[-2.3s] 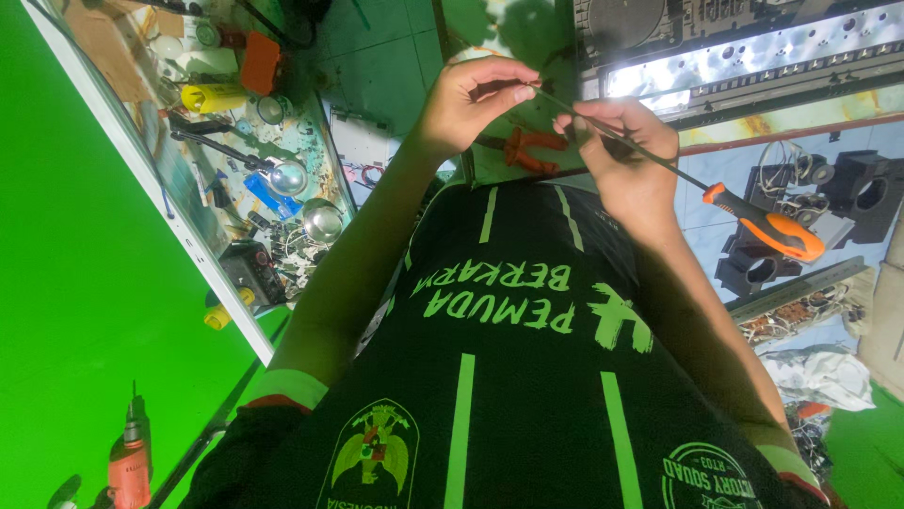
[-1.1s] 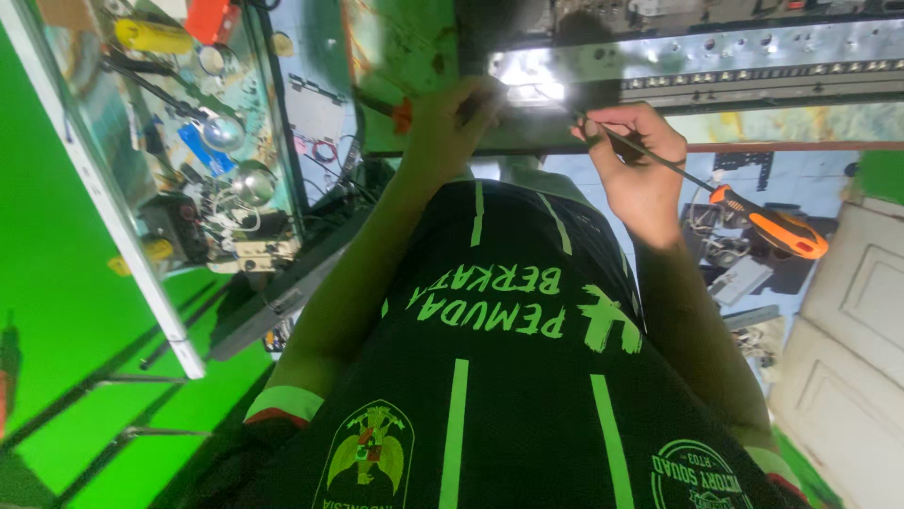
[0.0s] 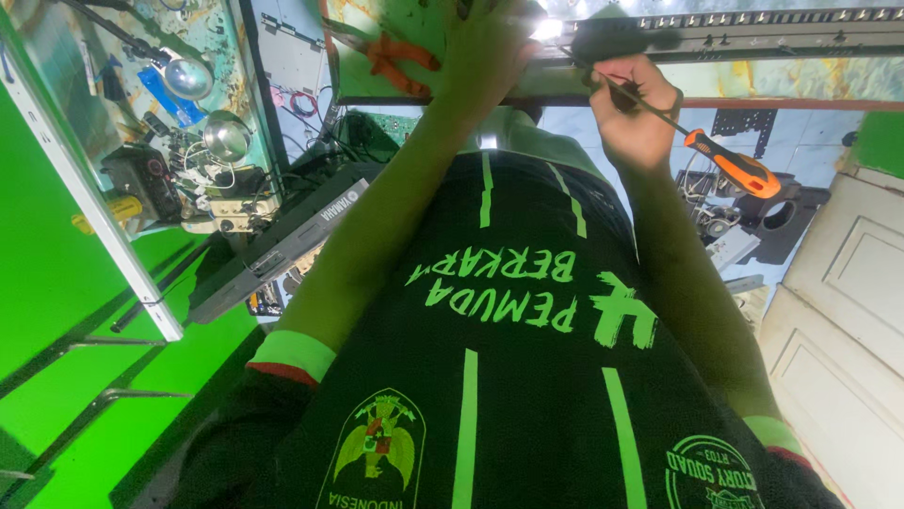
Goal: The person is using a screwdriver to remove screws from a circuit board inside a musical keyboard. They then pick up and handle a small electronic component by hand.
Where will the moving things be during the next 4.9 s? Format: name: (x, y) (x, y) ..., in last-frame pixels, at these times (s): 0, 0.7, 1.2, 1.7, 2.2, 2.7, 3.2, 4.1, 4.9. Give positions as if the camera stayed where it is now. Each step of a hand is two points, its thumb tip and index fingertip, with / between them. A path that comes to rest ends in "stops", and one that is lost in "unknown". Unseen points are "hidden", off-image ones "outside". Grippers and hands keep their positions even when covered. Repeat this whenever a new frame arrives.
orange and black screwdriver: (706, 147) (701, 135) (700, 127) (701, 122) (697, 71) (652, 25) (657, 45) (610, 16) (612, 62)
left hand: (538, 47)/(526, 25) (531, 39)/(524, 23) (530, 37)/(533, 17) (538, 44)/(542, 37) (538, 31)/(540, 32) (543, 33)/(541, 28) (529, 39)/(539, 24) (597, 45)/(593, 5) (597, 78)/outside
right hand: (593, 76)/(600, 71) (591, 69)/(594, 67) (588, 66)/(593, 64) (592, 65)/(592, 61) (586, 49)/(588, 47) (565, 40)/(565, 34) (571, 48)/(580, 58) (606, 45)/(606, 18) (568, 68)/(626, 42)

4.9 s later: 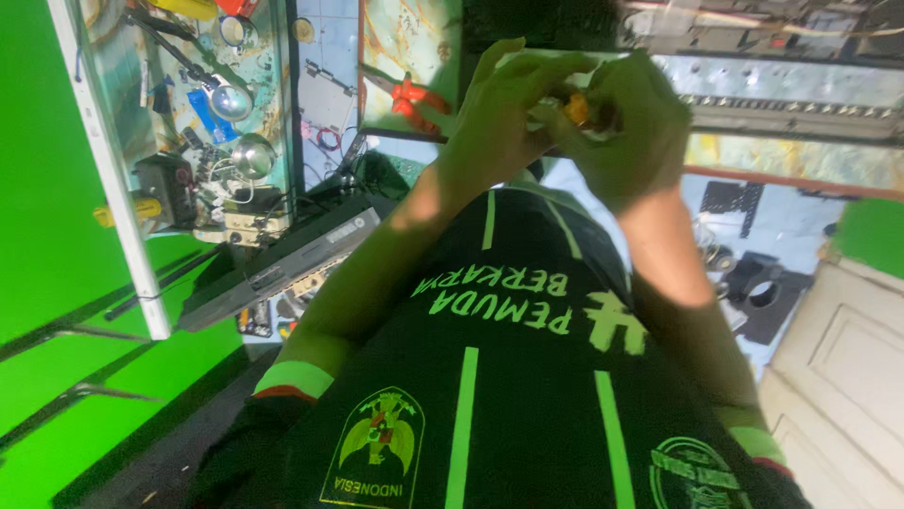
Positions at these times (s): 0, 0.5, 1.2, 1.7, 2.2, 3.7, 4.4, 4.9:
orange and black screwdriver: (578, 110) (577, 129) (571, 133) (555, 154) (535, 143) (598, 128) (575, 91) (561, 63)
left hand: (569, 125)/(585, 61) (568, 149)/(582, 68) (566, 141)/(595, 91) (553, 140)/(582, 93) (561, 153)/(558, 125) (585, 133)/(606, 89) (553, 119)/(554, 74) (545, 90)/(563, 55)
right hand: (541, 109)/(586, 93) (560, 133)/(568, 108) (576, 140)/(563, 110) (562, 154)/(553, 118) (525, 159)/(529, 124) (596, 146)/(606, 119) (550, 96)/(575, 78) (556, 79)/(566, 42)

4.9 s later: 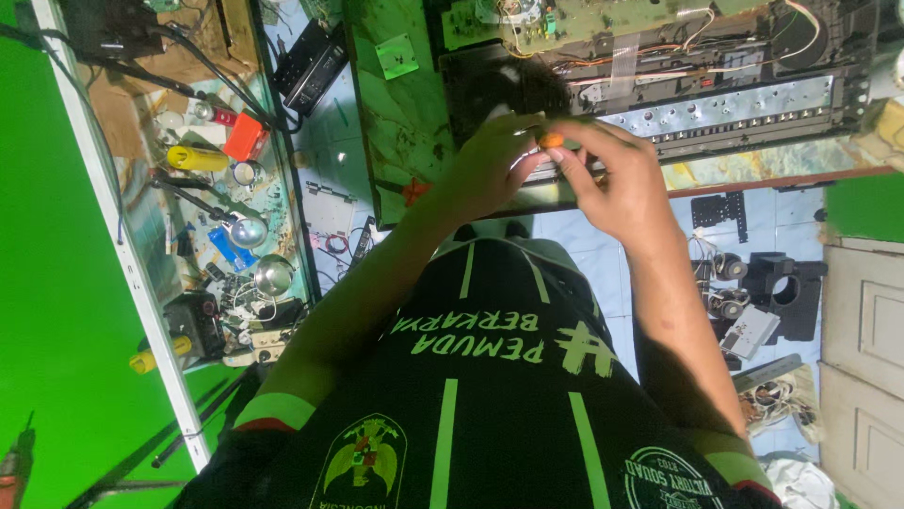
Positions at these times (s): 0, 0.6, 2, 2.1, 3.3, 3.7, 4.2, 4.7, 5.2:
orange and black screwdriver: (551, 140) (581, 157) (580, 161) (572, 166) (570, 157) (575, 161) (576, 172) (571, 171) (568, 176)
left hand: (541, 161)/(548, 132) (573, 174)/(569, 131) (565, 170)/(570, 137) (569, 175)/(573, 148) (565, 171)/(565, 147) (567, 169)/(567, 146) (570, 183)/(573, 159) (570, 179)/(568, 149) (564, 182)/(570, 158)
right hand: (554, 153)/(555, 126) (575, 166)/(578, 137) (579, 176)/(571, 136) (590, 175)/(565, 149) (589, 170)/(574, 140) (589, 164)/(572, 149) (582, 176)/(565, 160) (580, 195)/(567, 179) (567, 182)/(563, 165)

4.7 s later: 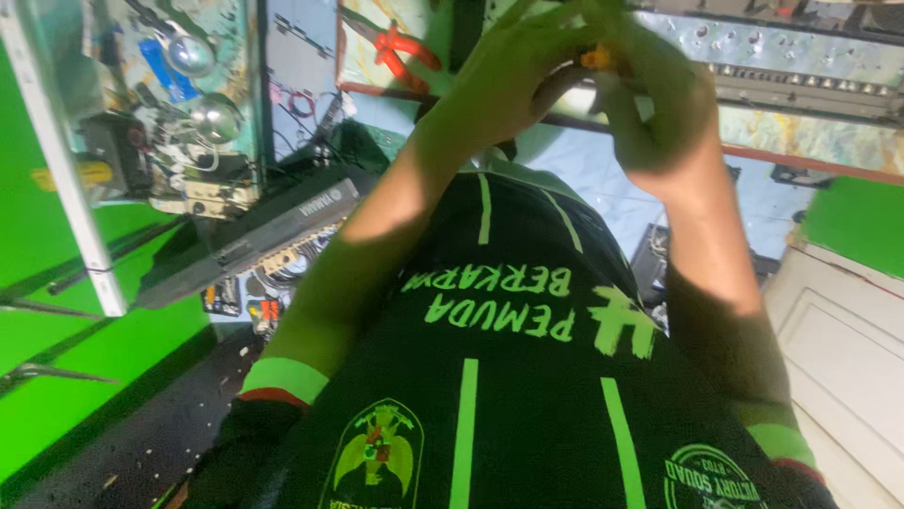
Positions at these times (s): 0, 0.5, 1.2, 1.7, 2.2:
orange and black screwdriver: (596, 58) (590, 64) (598, 66) (593, 58) (606, 38)
right hand: (596, 92)/(589, 60) (587, 67)/(591, 37) (592, 61)/(593, 27) (609, 68)/(592, 20) (590, 59)/(592, 26)

